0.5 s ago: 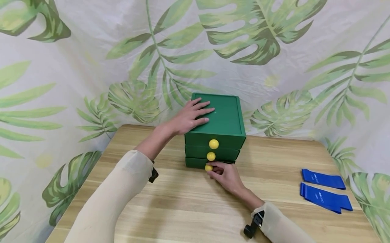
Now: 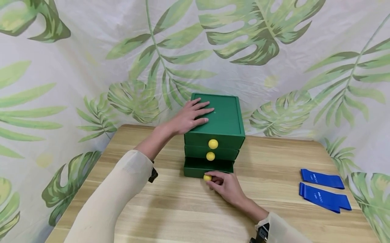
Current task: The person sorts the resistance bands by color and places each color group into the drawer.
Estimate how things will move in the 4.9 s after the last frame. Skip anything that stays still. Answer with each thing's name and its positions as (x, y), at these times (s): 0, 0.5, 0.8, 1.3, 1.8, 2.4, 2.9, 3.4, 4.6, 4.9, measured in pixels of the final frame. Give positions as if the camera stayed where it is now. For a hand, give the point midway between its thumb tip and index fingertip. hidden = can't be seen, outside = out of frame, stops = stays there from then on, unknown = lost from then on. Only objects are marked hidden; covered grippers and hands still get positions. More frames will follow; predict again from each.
green drawer with yellow knob: (208, 168) (208, 172) (208, 173) (209, 177) stops
right hand: (198, 178) (198, 185) (197, 188) (198, 195) (199, 198) (216, 195) (235, 189) (253, 186) (291, 189) (293, 191)

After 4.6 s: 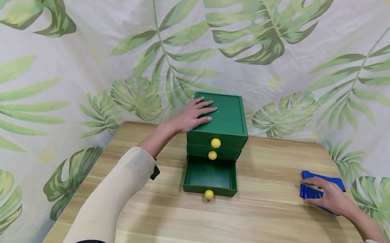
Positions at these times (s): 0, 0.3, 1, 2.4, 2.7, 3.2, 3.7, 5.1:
blue resistance band: (317, 197) (317, 197) (314, 193) (311, 193) (312, 193) (309, 192) (302, 188) (265, 176)
right hand: (293, 190) (295, 192) (292, 190) (289, 187) (290, 186) (289, 180) (286, 177) (257, 167)

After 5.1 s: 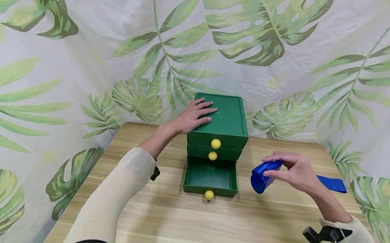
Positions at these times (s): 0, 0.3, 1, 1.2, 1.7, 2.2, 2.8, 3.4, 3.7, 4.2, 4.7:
blue resistance band: (264, 176) (252, 172) (227, 171) (224, 174) (216, 176) stops
right hand: (257, 167) (246, 164) (218, 165) (213, 168) (202, 173) (203, 171) (212, 172) (228, 172) (235, 171) (251, 168) (264, 169)

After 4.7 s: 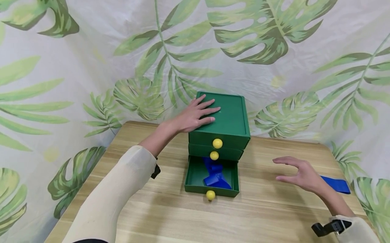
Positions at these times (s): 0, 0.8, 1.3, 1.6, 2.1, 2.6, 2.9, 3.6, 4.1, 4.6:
blue resistance band: (333, 184) (333, 184) (333, 184) (317, 178) (316, 178) (315, 177) (316, 178) (315, 178) (315, 178) (305, 175)
right hand: (266, 169) (291, 173) (297, 177) (298, 179) (298, 177) (299, 177) (299, 178) (299, 174) (299, 169) (296, 166)

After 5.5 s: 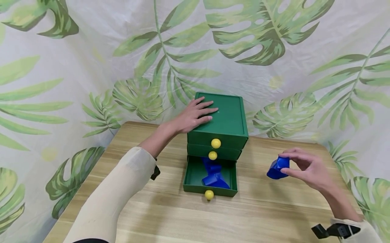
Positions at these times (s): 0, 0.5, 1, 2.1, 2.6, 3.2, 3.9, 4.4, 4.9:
blue resistance band: (278, 169) (266, 169) (249, 170) (217, 174) (209, 174) (214, 171) stops
right hand: (272, 164) (259, 165) (242, 166) (209, 174) (203, 175) (205, 178) (205, 197) (203, 198) (202, 195)

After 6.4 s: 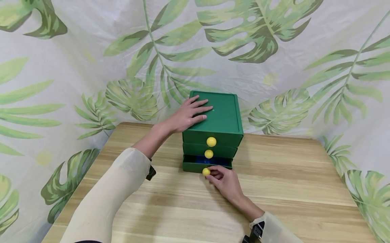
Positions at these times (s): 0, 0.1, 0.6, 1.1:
right hand: (199, 172) (199, 172) (200, 166) (201, 165)

